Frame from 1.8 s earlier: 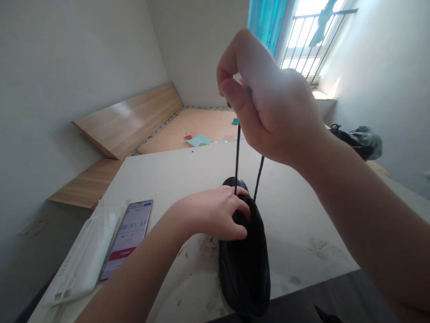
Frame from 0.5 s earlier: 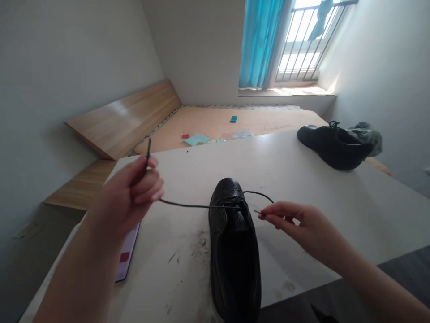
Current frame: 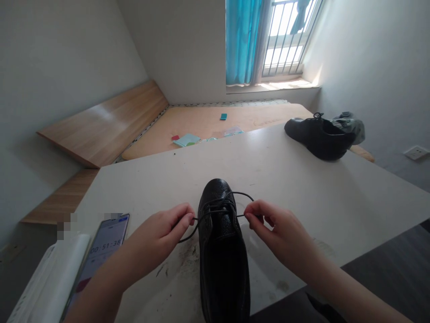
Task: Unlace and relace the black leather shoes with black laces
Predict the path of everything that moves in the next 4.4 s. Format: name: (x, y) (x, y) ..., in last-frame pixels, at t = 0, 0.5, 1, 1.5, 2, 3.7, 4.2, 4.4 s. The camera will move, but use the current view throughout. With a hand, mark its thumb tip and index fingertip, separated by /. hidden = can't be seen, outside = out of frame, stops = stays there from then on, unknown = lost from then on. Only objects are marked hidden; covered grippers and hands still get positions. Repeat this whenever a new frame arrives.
black leather shoe: (224, 250) (224, 250) (225, 250) (228, 252) (229, 248) (229, 239) stops
black shoelace: (220, 211) (221, 207) (224, 205) (223, 204) (224, 203) hidden (226, 241) (225, 241)
left hand: (195, 214)/(190, 231) (201, 219)/(199, 231) (227, 231)/(209, 234) (200, 225)/(207, 231) (201, 223)/(210, 230) (230, 237)/(237, 210) (224, 235)/(236, 213) (224, 234)/(237, 212)
right hand: (249, 214)/(247, 222) (247, 218)/(243, 224) (232, 230)/(236, 223) (254, 225)/(234, 222) (243, 218)/(236, 226) unknown

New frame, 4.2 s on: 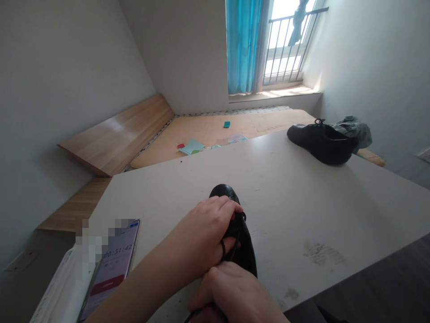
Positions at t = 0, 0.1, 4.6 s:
black leather shoe: (238, 244) (238, 244) (230, 265)
black shoelace: (232, 243) (232, 243) (236, 259)
left hand: (231, 239)/(242, 218) (231, 239)/(243, 217) (239, 243)/(239, 220)
right hand: (197, 313)/(195, 312) (200, 313)/(198, 312) (344, 292)/(315, 314)

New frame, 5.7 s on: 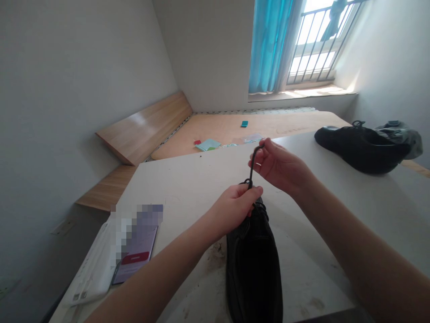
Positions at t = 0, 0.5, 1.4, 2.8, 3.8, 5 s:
black shoelace: (251, 174) (249, 183) (243, 186) (258, 213) (266, 212) (256, 205)
left hand: (264, 186)/(253, 203) (252, 176)/(259, 194) (255, 182)/(260, 199) (251, 222)/(243, 219) (263, 209)/(258, 220) (254, 208)/(255, 206)
right hand: (261, 138)/(257, 147) (245, 178)/(262, 191) (244, 198)/(248, 203) (275, 219)/(271, 221) (276, 214)/(268, 221) (257, 207)/(255, 202)

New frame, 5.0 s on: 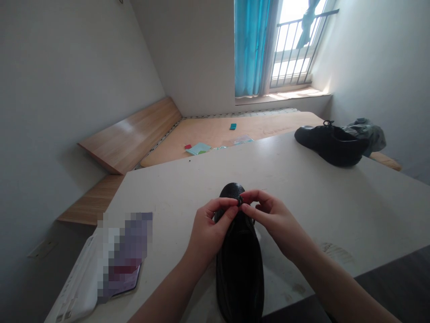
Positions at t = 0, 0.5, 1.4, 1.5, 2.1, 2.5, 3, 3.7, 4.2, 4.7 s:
black leather shoe: (240, 255) (240, 255) (249, 237) stops
black shoelace: (240, 203) (240, 205) (228, 189) (229, 191) (230, 197) (228, 196) (235, 196) (231, 198) (232, 195) (236, 198)
left hand: (238, 206)/(238, 204) (239, 208)/(238, 207) (228, 192)/(226, 189) (230, 191)/(228, 189) (233, 194)/(232, 200) (230, 192)/(229, 193) (231, 200)/(237, 197) (228, 204)/(230, 205) (223, 199)/(220, 204) (233, 204)/(227, 214)
right hand: (240, 205)/(239, 200) (238, 205)/(241, 210) (229, 187)/(230, 198) (230, 191)/(231, 198) (227, 196)/(232, 196) (231, 198)/(228, 199) (232, 200)/(232, 203) (232, 197)/(234, 203) (238, 185)/(237, 191) (234, 186)/(235, 194)

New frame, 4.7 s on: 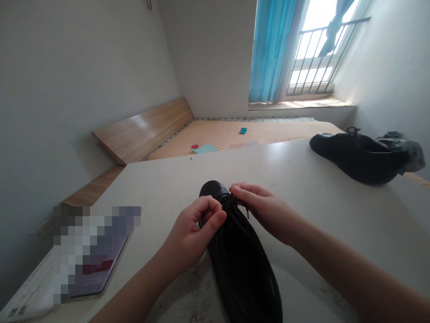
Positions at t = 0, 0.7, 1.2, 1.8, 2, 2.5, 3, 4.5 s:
black leather shoe: (241, 253) (239, 245) (239, 247) (236, 236) (237, 238) (237, 245) (243, 229) (312, 161)
black shoelace: (229, 203) (228, 204) (229, 205) (229, 208) (232, 208) (231, 205) (310, 137) (310, 137)
left hand: (224, 210)/(217, 221) (217, 206)/(213, 217) (212, 200)/(212, 219) (213, 208)/(211, 226) (213, 206)/(207, 226) (210, 207)/(204, 228) (214, 206)/(218, 220) unknown
right hand: (227, 188)/(229, 199) (235, 185)/(233, 194) (233, 185)/(233, 192) (234, 186)/(232, 196) (237, 184)/(236, 192) (276, 245)/(265, 233) (253, 263)/(260, 245) unknown

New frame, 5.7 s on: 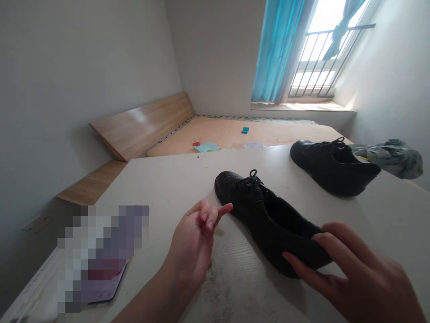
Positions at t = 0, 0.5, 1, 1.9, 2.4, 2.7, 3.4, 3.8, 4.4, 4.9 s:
black leather shoe: (272, 223) (247, 245) (245, 254) (247, 254) (247, 255) (246, 255) (248, 258) (245, 256) (245, 248) (248, 253)
black shoelace: (251, 181) (251, 181) (245, 213) (254, 208) (242, 215) (251, 216) (249, 225) (243, 241) (249, 217) (247, 224)
left hand: (216, 217)/(202, 226) (227, 215)/(232, 198) (235, 222)/(234, 225) (232, 226)/(236, 227) (205, 205)/(200, 230) (227, 217)/(233, 230) (244, 247)/(242, 246) (248, 249)/(235, 266) (192, 194)/(164, 274) (225, 213)/(230, 218)

